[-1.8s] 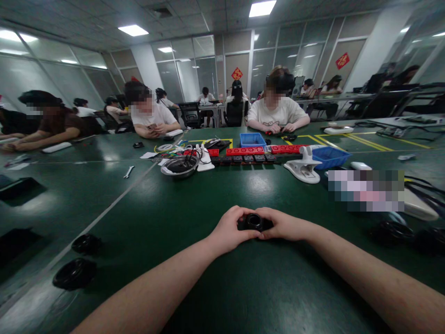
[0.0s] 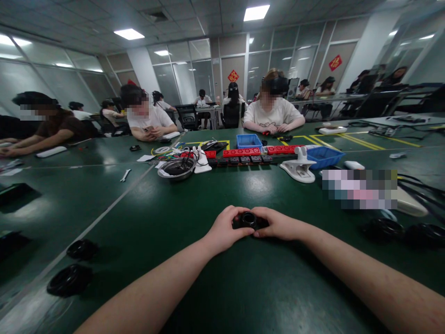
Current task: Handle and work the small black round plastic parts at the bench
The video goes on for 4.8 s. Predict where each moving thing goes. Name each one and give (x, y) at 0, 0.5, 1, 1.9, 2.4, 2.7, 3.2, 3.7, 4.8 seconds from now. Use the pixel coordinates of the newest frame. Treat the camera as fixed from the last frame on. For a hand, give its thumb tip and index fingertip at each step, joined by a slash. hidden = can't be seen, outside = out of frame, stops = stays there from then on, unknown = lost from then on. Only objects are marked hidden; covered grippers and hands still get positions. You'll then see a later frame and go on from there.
right hand: (255, 236)/(247, 224) (254, 234)/(248, 223) (248, 234)/(254, 221) (254, 236)/(247, 225) (255, 236)/(247, 224) (255, 236)/(247, 224) (247, 228)/(253, 221) (256, 237)/(246, 224) (247, 233)/(254, 222)

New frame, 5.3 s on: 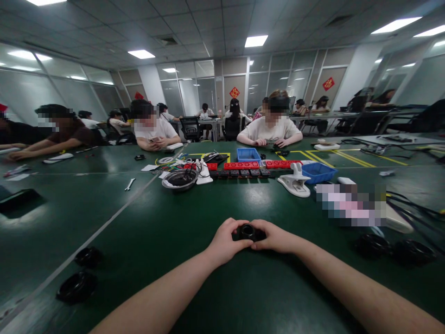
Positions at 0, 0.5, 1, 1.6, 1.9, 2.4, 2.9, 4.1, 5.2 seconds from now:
right hand: (252, 249)/(246, 236) (253, 246)/(248, 235) (253, 246)/(248, 235) (245, 244)/(252, 234) (246, 246)/(243, 225) (252, 246)/(245, 234) (251, 246)/(246, 235) (255, 249)/(246, 237) (247, 244)/(253, 234)

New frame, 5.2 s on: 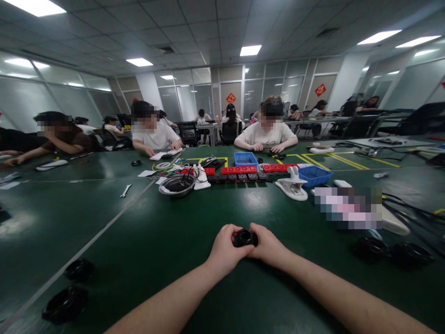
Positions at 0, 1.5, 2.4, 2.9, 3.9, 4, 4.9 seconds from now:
right hand: (246, 251)/(251, 240) (251, 258)/(251, 241) (255, 256)/(245, 244) (253, 255)/(246, 244) (248, 258)/(243, 239) (250, 256)/(243, 238) (252, 254)/(247, 243)

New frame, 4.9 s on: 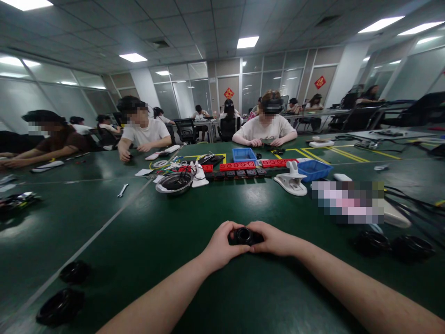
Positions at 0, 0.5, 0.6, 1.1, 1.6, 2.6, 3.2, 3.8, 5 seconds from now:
black round plastic threaded body: (244, 238) (242, 235) (241, 233) (244, 236) (244, 236) (241, 236) (241, 238) (230, 230) (272, 272)
black plastic ring nut: (244, 235) (242, 231) (241, 229) (244, 233) (244, 233) (242, 232) (243, 232) (258, 220) (254, 227)
left hand: (249, 249)/(244, 231) (248, 242)/(239, 230) (247, 240)/(238, 229) (247, 247)/(244, 230) (249, 248)/(244, 230) (247, 244)/(240, 231) (244, 247)/(239, 235) (240, 236)/(230, 226) (282, 314)/(267, 270)
right hand: (251, 252)/(246, 240) (243, 244)/(249, 236) (242, 242)/(248, 235) (250, 251)/(242, 237) (248, 249)/(246, 240) (242, 253)/(245, 226) (241, 245)/(240, 228) (254, 226)/(255, 215) (266, 285)/(272, 272)

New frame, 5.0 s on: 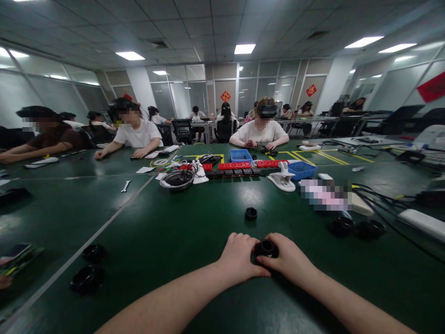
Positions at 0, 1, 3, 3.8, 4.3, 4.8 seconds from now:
black round plastic threaded body: (265, 250) hidden (362, 248) stops
black plastic ring nut: (250, 214) (250, 214) (394, 241) (367, 245) stops
left hand: (272, 276)/(261, 248) (264, 259)/(262, 244) (260, 252)/(260, 250) (260, 252)/(260, 250) (255, 266)/(247, 263) (73, 292)/(56, 288)

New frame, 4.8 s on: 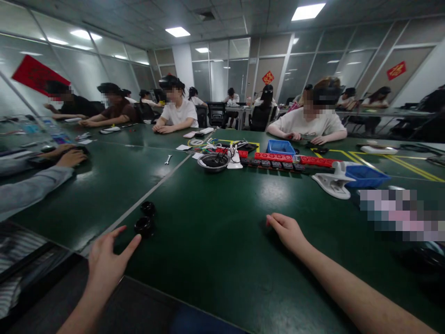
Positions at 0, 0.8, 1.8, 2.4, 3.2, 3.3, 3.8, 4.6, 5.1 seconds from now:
black round plastic fitting with ring: (145, 226) (214, 232) (288, 211) stops
left hand: (137, 233)/(126, 226) (224, 242)/(213, 230) (288, 217)/(286, 197) (289, 217)/(287, 205) (290, 222)/(289, 208) (290, 222)/(290, 208) (290, 221)/(290, 208) (290, 218)/(284, 206) (290, 222)/(286, 208)
right hand: (269, 217)/(270, 229) (274, 214)/(273, 225) (296, 223)/(286, 203) (287, 222)/(286, 215) (293, 227)/(284, 215) (293, 227)/(284, 217) (292, 227)/(285, 218) (282, 221)/(285, 211) (290, 225)/(283, 216)

